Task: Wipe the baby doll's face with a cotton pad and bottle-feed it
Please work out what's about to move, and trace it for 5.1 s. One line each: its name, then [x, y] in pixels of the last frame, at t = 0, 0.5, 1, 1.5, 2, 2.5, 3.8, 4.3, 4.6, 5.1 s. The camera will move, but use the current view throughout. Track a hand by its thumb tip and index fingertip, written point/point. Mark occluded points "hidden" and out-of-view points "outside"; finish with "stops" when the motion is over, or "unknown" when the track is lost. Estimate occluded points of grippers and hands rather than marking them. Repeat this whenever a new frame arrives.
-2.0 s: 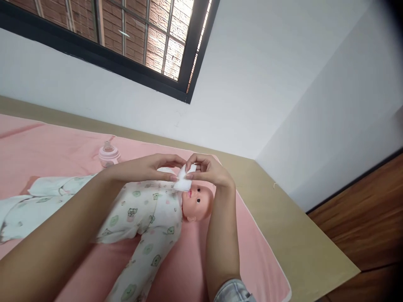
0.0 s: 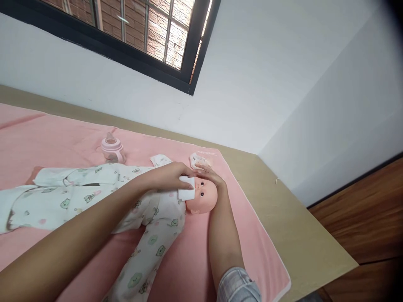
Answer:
white cotton pad: [186, 188] [186, 190] [184, 187] [186, 182] [189, 178] [193, 175] [190, 182] [192, 187] [190, 187] [188, 184]
left hand: [189, 186]/[182, 185] [187, 189]/[181, 188] [185, 186]/[181, 186] [186, 181]/[187, 183] [188, 179]/[191, 180] [189, 176]/[195, 181] [185, 181]/[191, 183] [189, 187]/[191, 190] [188, 186]/[186, 190] [186, 184]/[184, 188]

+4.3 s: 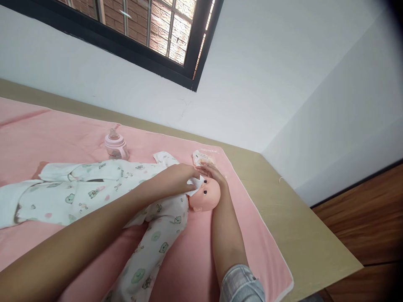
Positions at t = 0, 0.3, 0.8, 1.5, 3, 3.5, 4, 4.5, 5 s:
white cotton pad: [195, 185] [194, 184] [191, 181] [194, 176] [196, 173] [183, 158] [191, 153] [208, 155] [208, 159]
left hand: [193, 185]/[194, 187] [191, 184]/[190, 187] [189, 181]/[187, 185] [190, 177]/[194, 179] [191, 173]/[196, 177] [178, 158]/[181, 160] [168, 145]/[170, 141] unknown
right hand: [203, 165]/[202, 163] [203, 165]/[202, 163] [204, 165]/[202, 164] [204, 165]/[202, 164] [204, 164]/[202, 163] [202, 159]/[193, 162] [200, 153]/[193, 152] [211, 158]/[212, 151] [222, 161]/[219, 158]

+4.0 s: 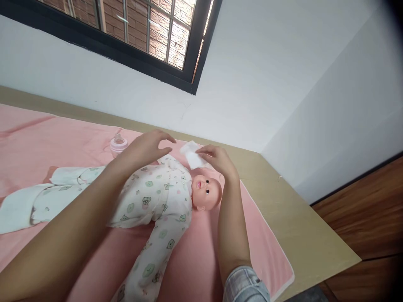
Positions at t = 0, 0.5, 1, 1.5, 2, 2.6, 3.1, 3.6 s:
white cotton pad: [193, 154] [208, 156] [209, 159] [209, 159] [209, 159] [209, 159] hidden hidden
pink baby bottle: [119, 147] [119, 147] [119, 147] [120, 147] [122, 147] [157, 137] [184, 150] [182, 150]
clear bottle cap: hidden hidden hidden hidden [223, 178] [225, 147] [201, 135] [188, 132]
right hand: [202, 154]/[195, 153] [211, 159]/[212, 152] [222, 162]/[219, 158] unknown

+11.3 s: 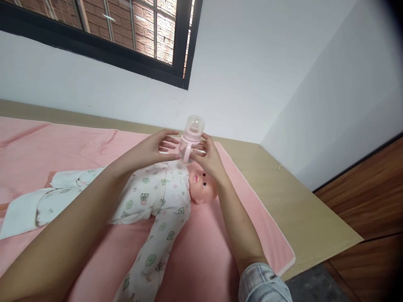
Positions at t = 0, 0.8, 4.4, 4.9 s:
pink baby bottle: [190, 143] [173, 150] [121, 150] [121, 150]
clear bottle cap: [195, 126] [189, 144] [225, 170] [225, 170]
baby doll in white printed pajamas: [143, 194] [143, 194] [153, 191] [152, 192]
left hand: [181, 156]/[182, 134] [173, 157]/[183, 141] [219, 166]/[209, 180] [220, 161]/[212, 181]

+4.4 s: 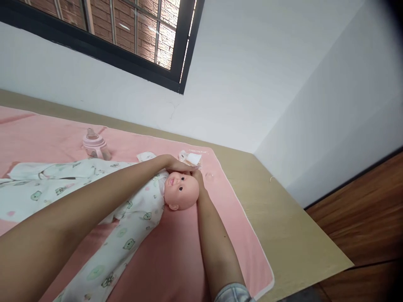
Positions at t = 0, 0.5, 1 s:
baby doll in white printed pajamas: [123, 193] [120, 193] [112, 193]
left hand: [201, 172]/[191, 186] [202, 167]/[194, 187] [195, 156]/[194, 181]

